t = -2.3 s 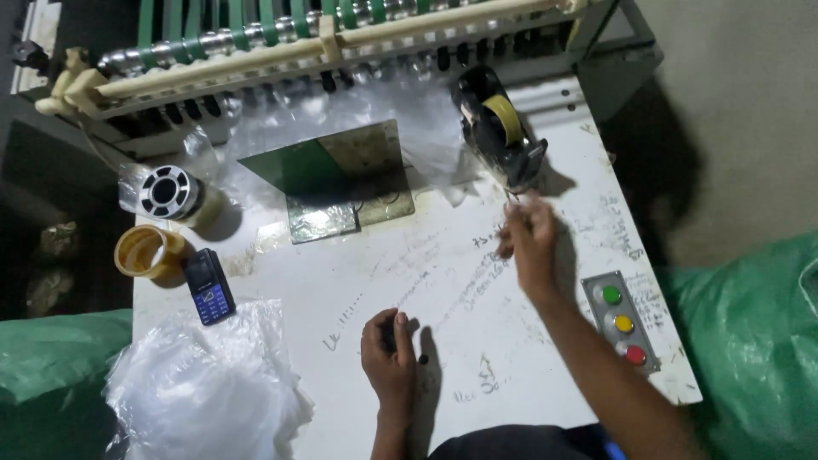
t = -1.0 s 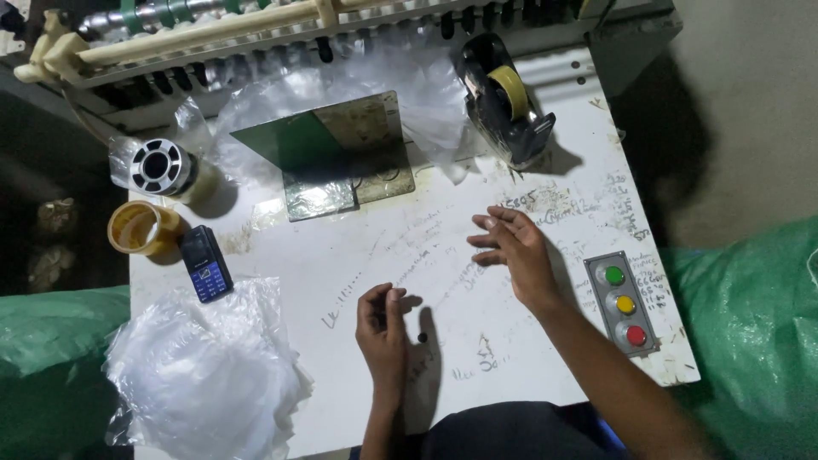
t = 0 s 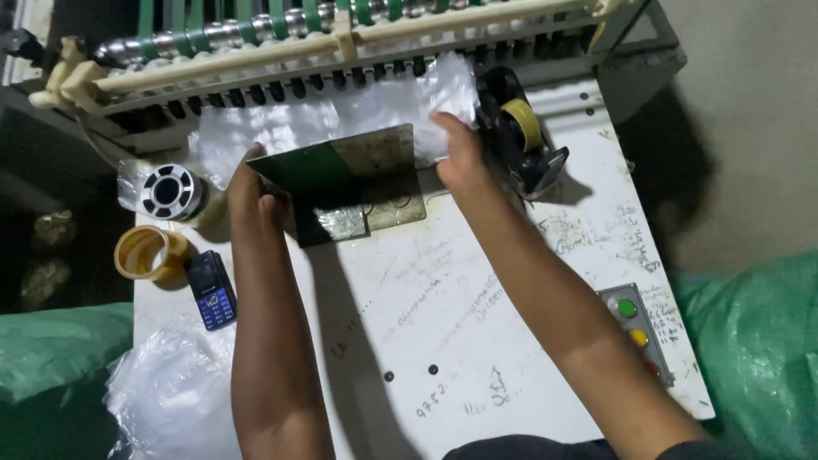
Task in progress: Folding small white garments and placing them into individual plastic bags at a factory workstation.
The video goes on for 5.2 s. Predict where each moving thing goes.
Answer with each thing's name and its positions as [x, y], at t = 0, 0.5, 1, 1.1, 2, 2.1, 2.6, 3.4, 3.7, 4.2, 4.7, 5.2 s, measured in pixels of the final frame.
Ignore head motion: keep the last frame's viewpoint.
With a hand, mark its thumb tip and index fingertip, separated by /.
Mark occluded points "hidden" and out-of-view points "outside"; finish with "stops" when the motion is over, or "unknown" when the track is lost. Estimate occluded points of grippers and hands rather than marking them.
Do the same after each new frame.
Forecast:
stack of translucent white plastic bags: [444, 109] [537, 244] [503, 429] [515, 453] [487, 401] [488, 403] [507, 378] [509, 381] [502, 390] [490, 398] [464, 412] [482, 385]
stack of translucent white plastic bags: [256, 134] [383, 300] [392, 315] stops
single clear plastic bag: hidden hidden hidden hidden hidden hidden hidden [275, 427] [275, 405] [323, 406] [401, 395] [466, 387]
left hand: [229, 135]/[238, 158] [364, 291]/[338, 286] [474, 438]/[424, 368] outside/[480, 399] [481, 398]/[473, 402] [478, 400]/[476, 403] [259, 428]/[246, 444] [305, 414]/[248, 427] [283, 404]/[282, 412] [320, 399]/[320, 418] [426, 395]/[408, 403] [438, 362]/[443, 374]
right hand: [432, 114]/[448, 115] [566, 239]/[590, 216] [593, 449]/[564, 454] outside [496, 418]/[492, 373] [494, 406]/[488, 373] [493, 375]/[494, 352] [499, 383]/[507, 353] [496, 387]/[502, 362] [487, 406]/[493, 382] [469, 424]/[456, 379] [488, 399]/[467, 374]

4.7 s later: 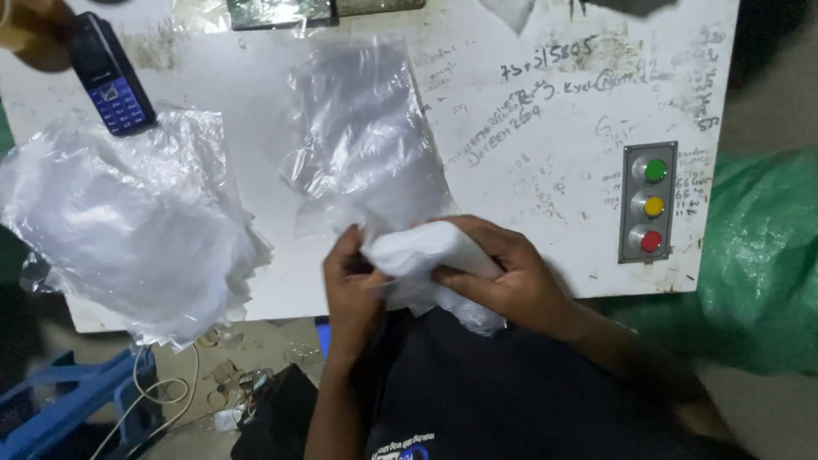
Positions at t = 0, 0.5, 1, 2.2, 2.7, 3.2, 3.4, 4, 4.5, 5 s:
stack of translucent white plastic bags: [437, 262] [458, 237] [519, 229] [493, 182] [555, 194] [527, 198] [525, 217] [509, 237] [505, 250] [517, 224]
single clear plastic bag: [364, 236] [439, 237] [478, 216] [493, 182] [555, 194] [529, 192] [527, 211] [509, 237] [505, 250] [517, 224]
left hand: [394, 240]/[373, 246] [414, 203]/[418, 219] [420, 192]/[431, 206] [577, 223]/[566, 220] [545, 211]/[551, 183] [524, 187]/[527, 154] [524, 204]/[523, 195] [504, 217]/[508, 209] [499, 224]/[491, 211] [512, 221]/[504, 215]
right hand: [441, 275]/[435, 224] [468, 252]/[448, 221] [534, 247]/[531, 216] [538, 242]/[525, 256] [589, 188]/[602, 167] [516, 253]/[539, 209] [526, 261]/[553, 218] [512, 254]/[532, 208] [517, 228]/[518, 222] [579, 150]/[591, 134]

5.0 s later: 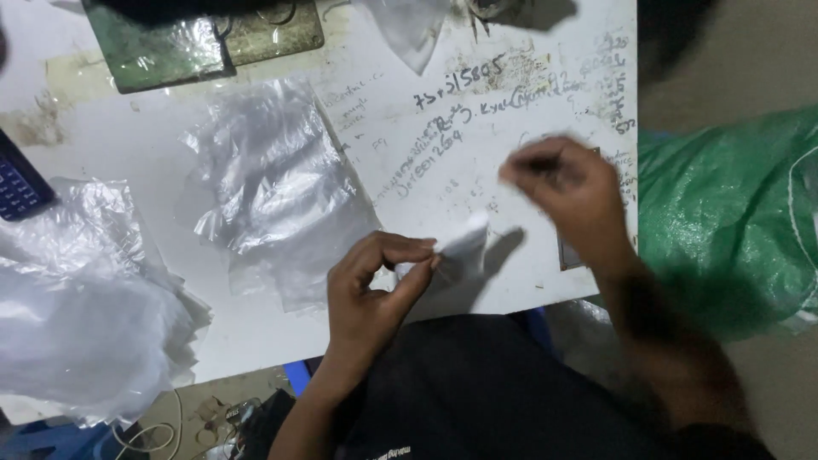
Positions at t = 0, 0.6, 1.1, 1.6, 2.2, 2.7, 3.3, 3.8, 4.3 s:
stack of translucent white plastic bags: [450, 262] [418, 213] [428, 211] [483, 253] [491, 188] stops
stack of translucent white plastic bags: [279, 192] [279, 192] [279, 192] [279, 192] [279, 192] [301, 196] [412, 312] [425, 342] [389, 297]
single clear plastic bag: [450, 262] [418, 213] [428, 211] [483, 253] [491, 188] stops
left hand: [441, 264]/[431, 261] [456, 248]/[450, 258] [468, 245]/[459, 255] [439, 258]/[427, 248] [248, 219]/[173, 209] [321, 231]/[279, 212] [363, 332]/[348, 357] [375, 336]/[352, 378] [366, 313]/[322, 282]
right hand: [504, 176]/[513, 159] outside [513, 175]/[520, 205] [479, 267]/[485, 237] [337, 241]/[371, 159] [350, 245]/[377, 134] [434, 394]/[422, 312] [421, 338]/[396, 330] [401, 323]/[392, 289]

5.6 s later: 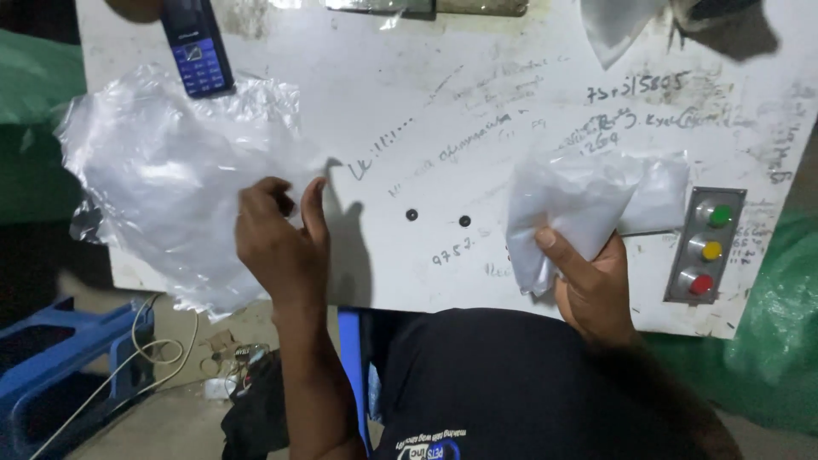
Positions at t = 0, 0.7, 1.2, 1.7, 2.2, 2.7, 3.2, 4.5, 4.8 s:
stack of translucent white plastic bags: [565, 217] [511, 213] [462, 237] [516, 229] [521, 227] [501, 242] [474, 250] [438, 220] [466, 224]
single clear plastic bag: [291, 176] [404, 238] [408, 231] [388, 207] [357, 188] [362, 208] [352, 237] [435, 219] [464, 224]
left hand: [334, 181]/[283, 188] [398, 265]/[345, 249] [372, 244]/[370, 242] [333, 226]/[331, 234] [300, 230]/[300, 235] [297, 249]/[306, 248] [299, 254]/[300, 261] [496, 237]/[481, 245] [549, 269]/[527, 275]
right hand: [543, 231]/[562, 195] [495, 231]/[506, 198] [466, 250]/[465, 230] [511, 238]/[519, 219] [520, 244]/[526, 211] [500, 258]/[508, 232] [481, 277]/[482, 248] [491, 260]/[484, 261] [487, 279]/[481, 265]

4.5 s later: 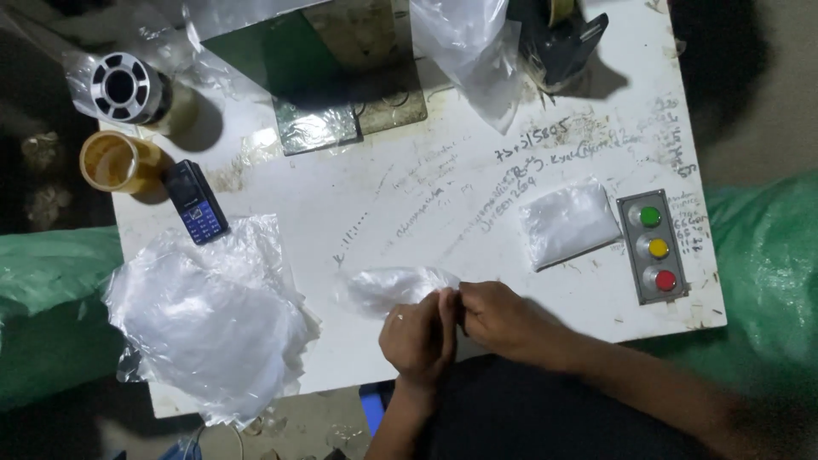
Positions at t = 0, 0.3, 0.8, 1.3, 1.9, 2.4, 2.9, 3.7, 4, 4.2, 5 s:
stack of translucent white plastic bags: [399, 287] [421, 285] [451, 250] [441, 263] [454, 324] [458, 334] [431, 298] [481, 279] [567, 252] [557, 224] hidden
single clear plastic bag: [399, 287] [421, 285] [451, 250] [441, 263] [454, 324] [458, 334] [431, 298] [481, 279] [567, 252] [557, 224] hidden
left hand: [447, 289]/[439, 299] [494, 304]/[478, 314] [455, 281]/[446, 250] [422, 257]/[419, 226] [437, 313]/[429, 311] [436, 319]/[424, 323] [439, 318]/[434, 334] [460, 283]/[445, 295] [468, 289]/[456, 277] [472, 282]/[462, 272] [242, 118]/[252, 120]
right hand: [458, 309]/[453, 311] [457, 326]/[451, 316] [465, 264]/[476, 240] [454, 277]/[443, 238] [455, 314]/[455, 299] [472, 268]/[464, 250] [596, 28]/[614, 56] [478, 284]/[488, 249] [583, 264]/[571, 243] [583, 244]/[576, 211] [586, 153]/[592, 125]

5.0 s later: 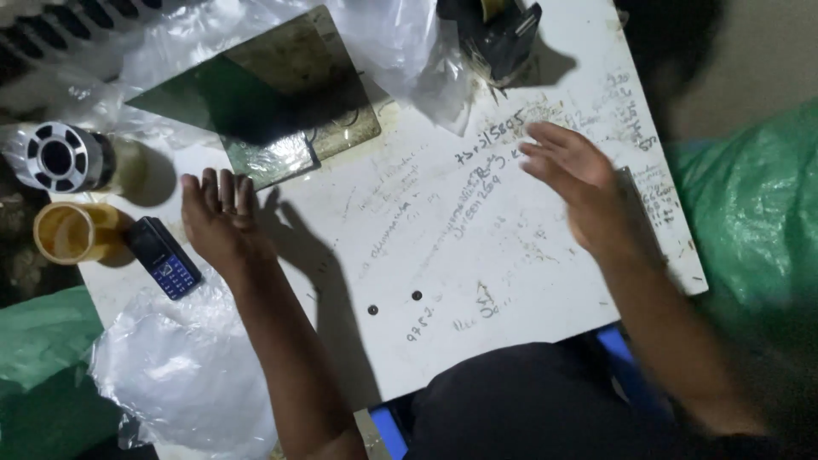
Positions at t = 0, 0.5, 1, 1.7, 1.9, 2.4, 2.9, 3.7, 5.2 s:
stack of translucent white plastic bags: [204, 45] [153, 69] [212, 196] [460, 242] [457, 246] [519, 397] [500, 378] [474, 301] [505, 267]
stack of translucent white plastic bags: [406, 54] [389, 20] [504, 180] [446, 232] [429, 247] [388, 284] stops
left hand: [188, 181]/[203, 176] [134, 70]/[160, 98] [240, 214]/[203, 211] [431, 254]/[433, 257] [439, 258]/[440, 256] [486, 424]/[490, 402] [485, 412]/[447, 356] [454, 315]/[459, 315] [294, 341]/[293, 346]
right hand: [540, 159]/[543, 127] [372, 27]/[385, 21] [515, 174]/[555, 159] [522, 192]/[519, 134] [565, 234]/[549, 166] [560, 379]/[539, 355] [522, 367]/[498, 368] [473, 332]/[468, 289] [484, 299]/[496, 269]

